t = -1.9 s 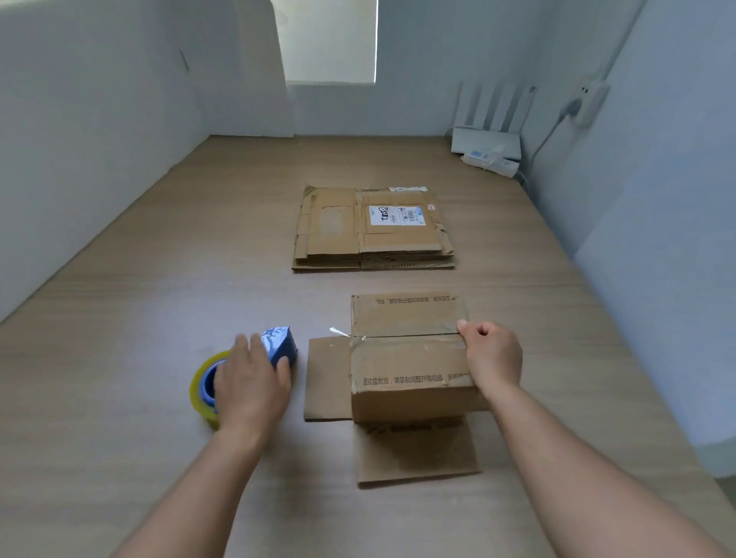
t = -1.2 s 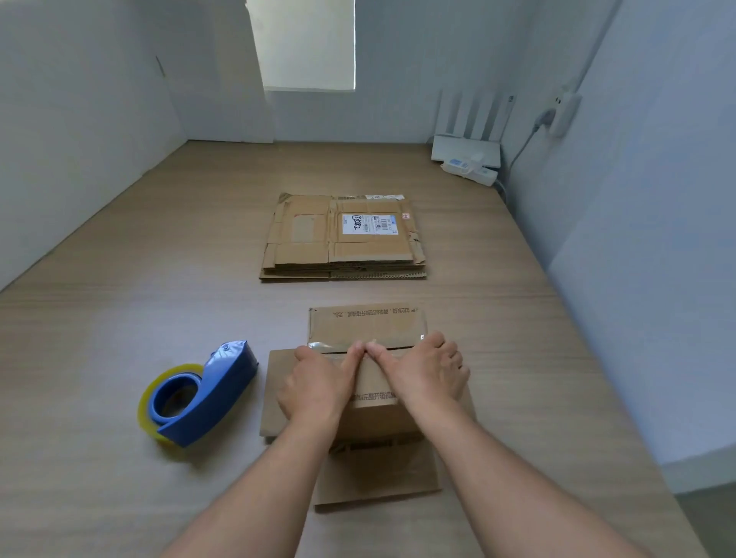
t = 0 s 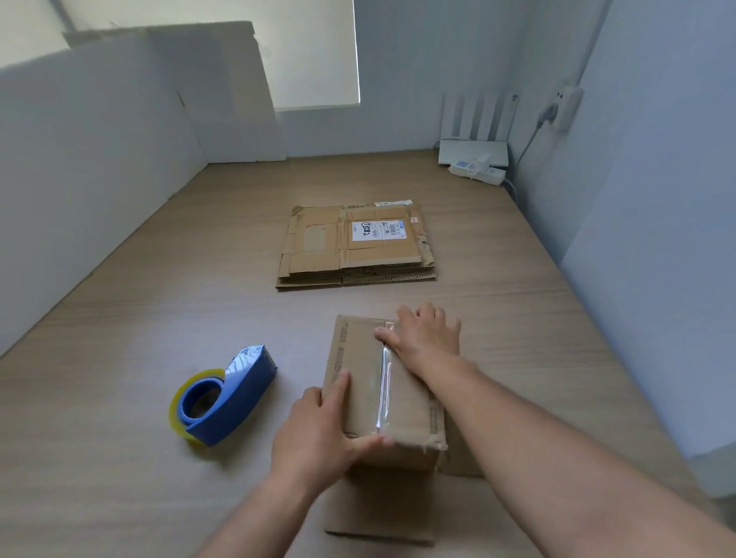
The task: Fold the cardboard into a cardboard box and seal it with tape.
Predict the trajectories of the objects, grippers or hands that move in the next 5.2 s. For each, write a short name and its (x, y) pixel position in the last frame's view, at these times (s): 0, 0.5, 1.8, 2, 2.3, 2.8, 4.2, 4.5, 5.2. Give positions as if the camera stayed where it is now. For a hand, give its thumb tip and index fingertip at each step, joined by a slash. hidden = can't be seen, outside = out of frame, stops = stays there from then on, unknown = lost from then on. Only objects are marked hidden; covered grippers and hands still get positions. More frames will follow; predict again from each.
small brown cardboard box: (385, 403) (395, 384) (381, 365) (383, 366) (385, 370) (385, 370) (385, 370) (385, 370) (373, 361)
blue tape dispenser with tape roll: (224, 396) (224, 396) (221, 385) (236, 386) (296, 354) (323, 373) (262, 399) (274, 396) (251, 387)
left hand: (392, 433)/(345, 359) (400, 409)/(346, 346) (249, 392)/(226, 406) (256, 398)/(243, 400) (291, 384)/(292, 367) (325, 388)/(329, 363) (297, 393)/(271, 395) (310, 390)/(278, 394) (276, 383)/(262, 389)
right hand: (377, 328)/(398, 314) (391, 389)/(388, 354) (395, 408)/(381, 364) (379, 393)/(381, 371) (384, 336)/(386, 311) (382, 345)/(374, 329) (462, 377)/(456, 388) (453, 374)/(451, 380) (445, 358)/(444, 376)

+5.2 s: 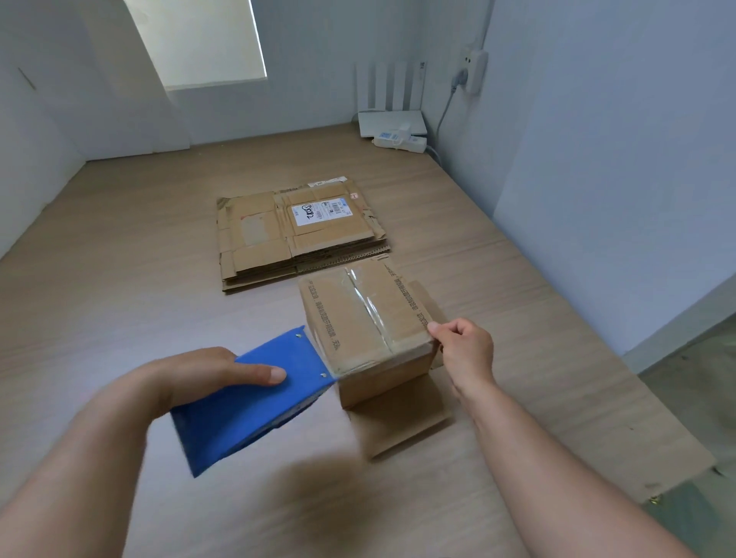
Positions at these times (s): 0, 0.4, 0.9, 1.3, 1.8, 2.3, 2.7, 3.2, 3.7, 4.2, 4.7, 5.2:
small brown cardboard box: (374, 339) (362, 340) (367, 337) (352, 340) (359, 332) (363, 326) (363, 324) (370, 323) (369, 324) (365, 326) (362, 322) (368, 319)
blue tape dispenser with tape roll: (253, 400) (248, 410) (197, 445) (220, 419) (219, 433) stops
left hand: (285, 388)/(255, 401) (288, 381)/(246, 400) (241, 409)/(219, 410) (238, 418)/(220, 434) (319, 340)/(312, 347) (309, 338)/(301, 357) (352, 351)/(312, 317) (319, 360)/(317, 322) (313, 364)/(317, 347) (325, 371)/(321, 373) (313, 375)/(323, 382) (334, 362)/(319, 374)
right hand: (431, 322)/(435, 339) (427, 322)/(431, 338) (423, 319)/(428, 337) (410, 316)/(412, 331) (409, 312)/(417, 335) (394, 309)/(411, 327) (387, 331)/(385, 295) (418, 325)/(400, 307) (416, 328)/(396, 303) (418, 335)/(410, 320) (415, 331)/(408, 318) (393, 318)/(400, 295)

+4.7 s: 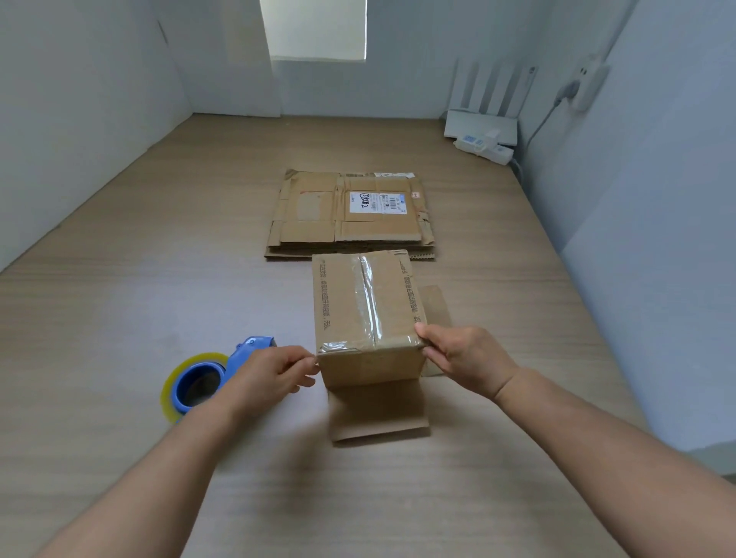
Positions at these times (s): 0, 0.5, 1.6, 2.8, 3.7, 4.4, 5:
small brown cardboard box: (368, 326) (373, 324) (412, 361) (380, 341) (395, 357) stops
blue tape dispenser with tape roll: (213, 380) (213, 380) (213, 380) (249, 366) (337, 359) (256, 373) (275, 370)
left hand: (311, 360)/(319, 370) (333, 355)/(318, 362) (393, 358)/(355, 321) (269, 375)/(248, 371) (345, 378)/(333, 348) (286, 379)/(261, 373) (308, 365)/(280, 364)
right hand: (426, 350)/(422, 335) (405, 330)/(422, 309) (445, 339)/(460, 332) (406, 370)/(414, 307) (404, 304)/(406, 313) (469, 344)/(467, 357) (460, 357)/(474, 354)

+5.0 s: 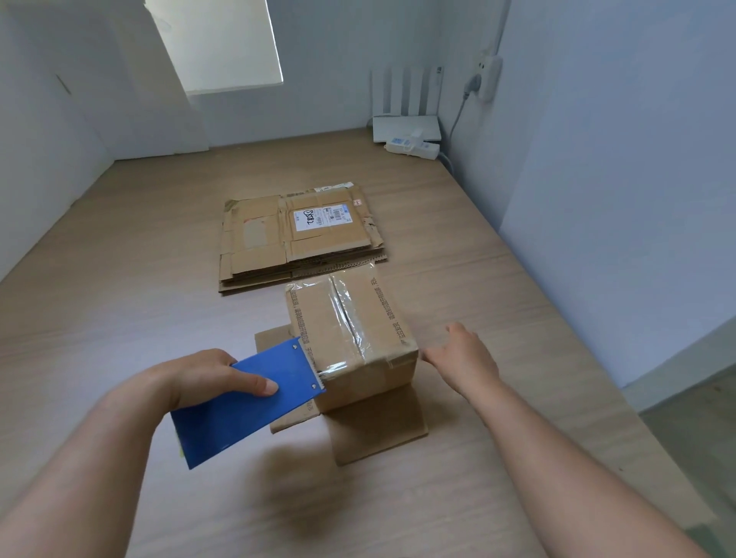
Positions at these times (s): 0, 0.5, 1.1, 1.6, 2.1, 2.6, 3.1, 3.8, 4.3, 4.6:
small brown cardboard box: (354, 345) (330, 351) (311, 358) (323, 361) (342, 345) (361, 348) (363, 352) (365, 360) (357, 360) (355, 368)
blue tape dispenser with tape roll: (247, 402) (237, 402) (200, 428) (201, 426) (192, 437) stops
left hand: (279, 388)/(253, 394) (262, 393)/(242, 400) (241, 404)/(220, 404) (215, 426)/(197, 413) (341, 345)/(302, 364) (344, 358)/(300, 347) (316, 378)/(296, 339) (309, 376)/(315, 375) (312, 379)/(312, 381) (310, 388)/(313, 394)
right hand: (425, 345)/(438, 340) (407, 332)/(416, 346) (406, 330)/(416, 347) (402, 329)/(409, 345) (352, 344)/(409, 336) (381, 351)/(413, 338) (409, 351)/(417, 350) (418, 358)/(421, 363) (409, 355)/(422, 360) (393, 370)/(426, 365)

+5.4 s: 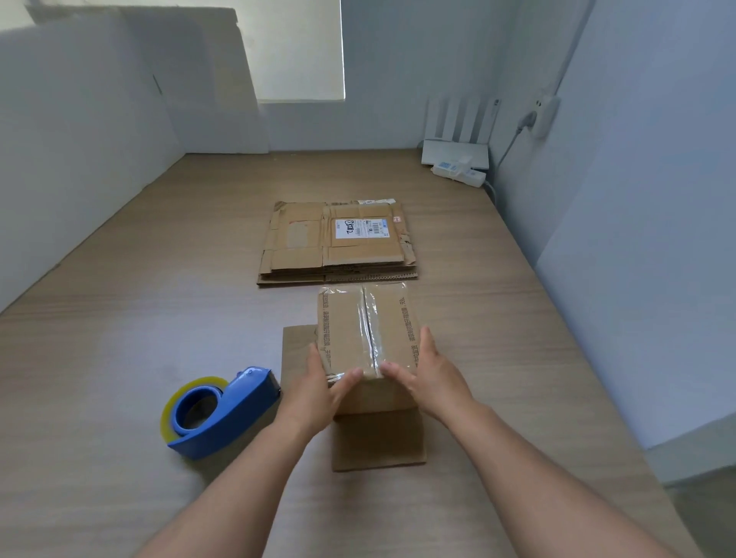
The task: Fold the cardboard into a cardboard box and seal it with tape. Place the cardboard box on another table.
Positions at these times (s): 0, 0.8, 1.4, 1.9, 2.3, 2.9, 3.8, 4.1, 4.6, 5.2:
small brown cardboard box: (368, 353) (388, 358) (373, 348) (366, 346) (362, 340) (324, 420) hidden hidden hidden hidden
left hand: (360, 367)/(322, 339) (333, 275)/(344, 315) (310, 301)/(322, 327) (344, 344)/(324, 336) (304, 342)/(304, 338) (233, 454)/(253, 455) unknown
right hand: (381, 361)/(426, 322) (417, 270)/(408, 306) (444, 294)/(429, 341) (369, 356)/(414, 347) (434, 324)/(443, 348) (419, 362)/(445, 400) unknown

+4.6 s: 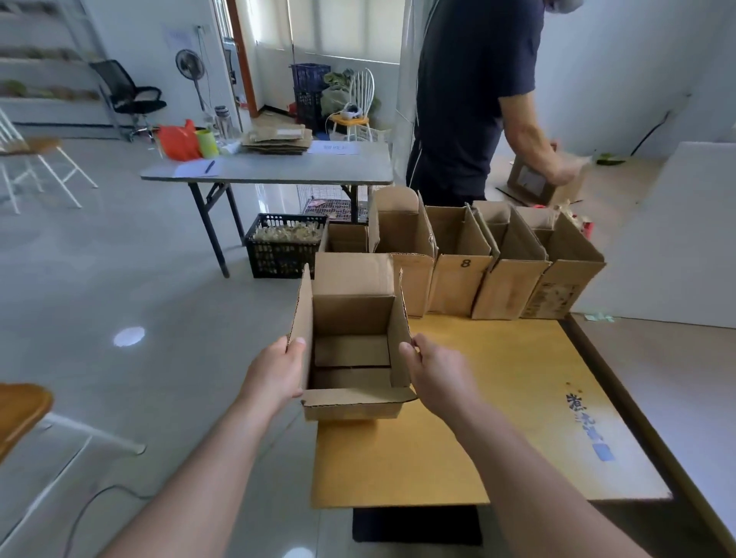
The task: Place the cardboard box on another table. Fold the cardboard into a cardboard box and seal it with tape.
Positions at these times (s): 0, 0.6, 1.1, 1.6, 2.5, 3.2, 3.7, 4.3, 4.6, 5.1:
small brown cardboard box: (354, 343) (352, 321) (354, 315) (392, 349) hidden hidden hidden hidden hidden hidden
left hand: (295, 337)/(297, 351) (303, 308)/(299, 304) (373, 300)/(351, 273) (608, 435)/(579, 412) outside outside outside unknown
right hand: (404, 339)/(407, 351) (376, 324)/(388, 337) (449, 334)/(452, 343) (728, 492)/(717, 468) unknown

